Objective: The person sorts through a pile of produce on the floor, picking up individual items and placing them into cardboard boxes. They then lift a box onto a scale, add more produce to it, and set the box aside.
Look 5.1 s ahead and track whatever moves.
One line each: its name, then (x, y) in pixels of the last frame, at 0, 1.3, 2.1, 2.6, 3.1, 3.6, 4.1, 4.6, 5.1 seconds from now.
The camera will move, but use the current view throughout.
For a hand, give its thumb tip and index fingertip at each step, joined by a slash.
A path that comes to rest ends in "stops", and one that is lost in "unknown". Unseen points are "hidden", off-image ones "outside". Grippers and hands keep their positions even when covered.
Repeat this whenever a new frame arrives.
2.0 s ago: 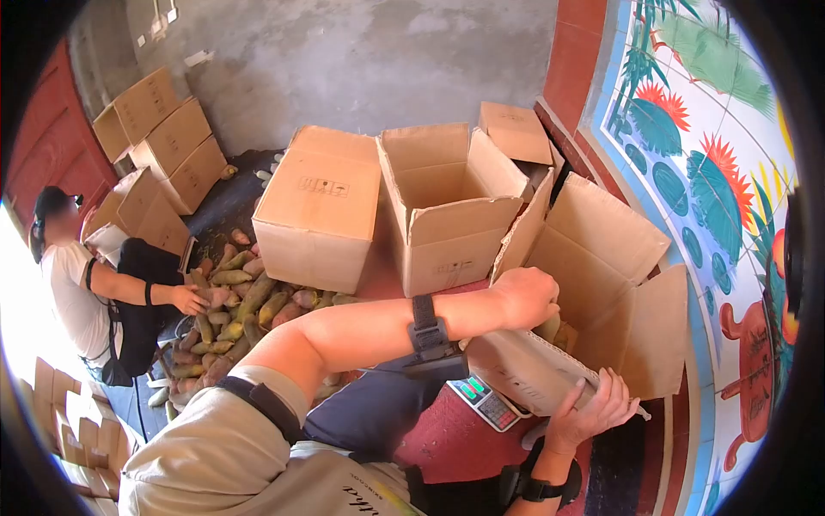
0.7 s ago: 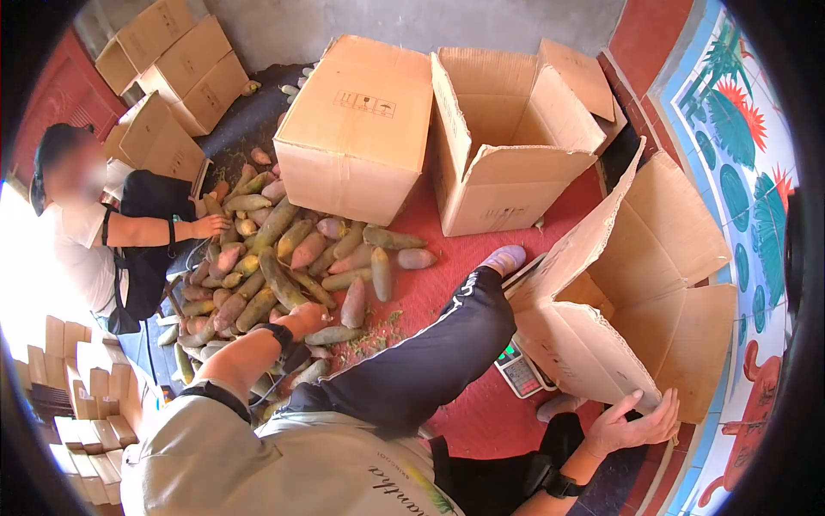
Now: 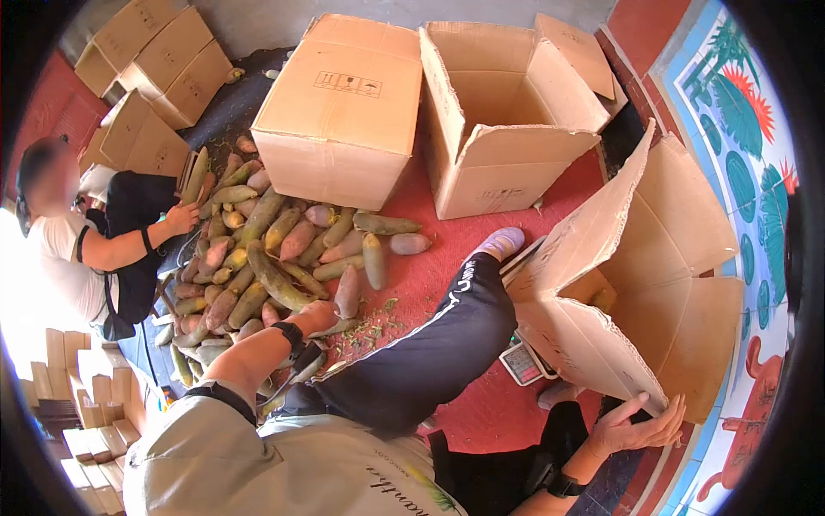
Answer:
pink radish: (347, 293) (347, 293) (347, 293) (347, 293) (347, 293) (347, 293) (347, 297) (329, 299) (336, 303)
left hand: (334, 319)/(338, 314) (336, 297)/(339, 290) (334, 305)/(334, 293) (296, 337)/(295, 327) (323, 313)/(324, 304) (353, 288)/(359, 274) (347, 284)/(347, 277) (319, 291)/(317, 280) (332, 313)/(325, 305)

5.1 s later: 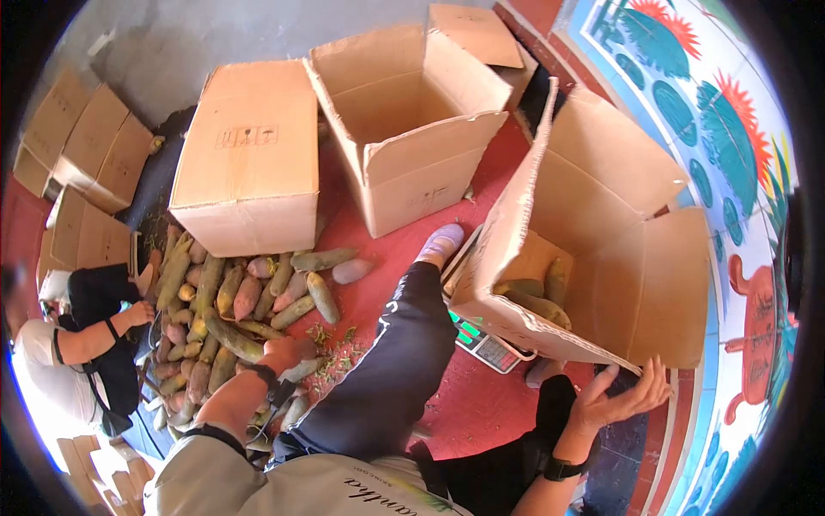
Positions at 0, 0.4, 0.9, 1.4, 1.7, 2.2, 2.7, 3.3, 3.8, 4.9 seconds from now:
pink radish: (298, 348) (321, 268) (621, 343) hidden hidden hidden hidden hidden hidden hidden
mottled pale pink radish: (245, 379) (245, 379) (245, 379) (245, 379) (245, 379) (245, 379) (245, 379) (245, 379) (246, 383) (270, 397)
left hand: (297, 358)/(290, 352) (302, 292)/(290, 287) (550, 330)/(549, 273) (533, 308)/(525, 283) (364, 296)/(368, 288) (253, 373)/(249, 369) (245, 385)/(241, 378) (248, 380)/(245, 369) (246, 379)/(244, 370) (276, 392)/(264, 383)
right hand: (622, 363)/(653, 359) (606, 385)/(625, 384) (598, 400)/(609, 401) (600, 397)/(611, 393) (606, 390)/(620, 387) (615, 381)/(636, 377) (620, 375)/(642, 372) (612, 374)/(635, 373) (620, 372)/(646, 371) (616, 381)/(638, 377)

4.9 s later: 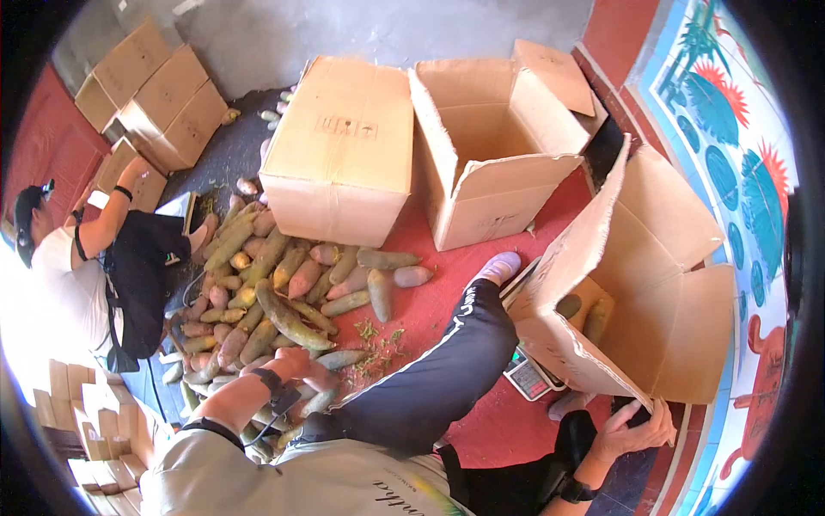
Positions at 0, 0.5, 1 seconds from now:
mottled pale pink radish: (313, 374) (470, 245) (635, 335)
left hand: (314, 373)/(303, 363) (441, 271)/(425, 241) (625, 347)/(632, 304)
right hand: (644, 401)/(663, 398) (630, 411)/(647, 407) (630, 412)/(646, 407)

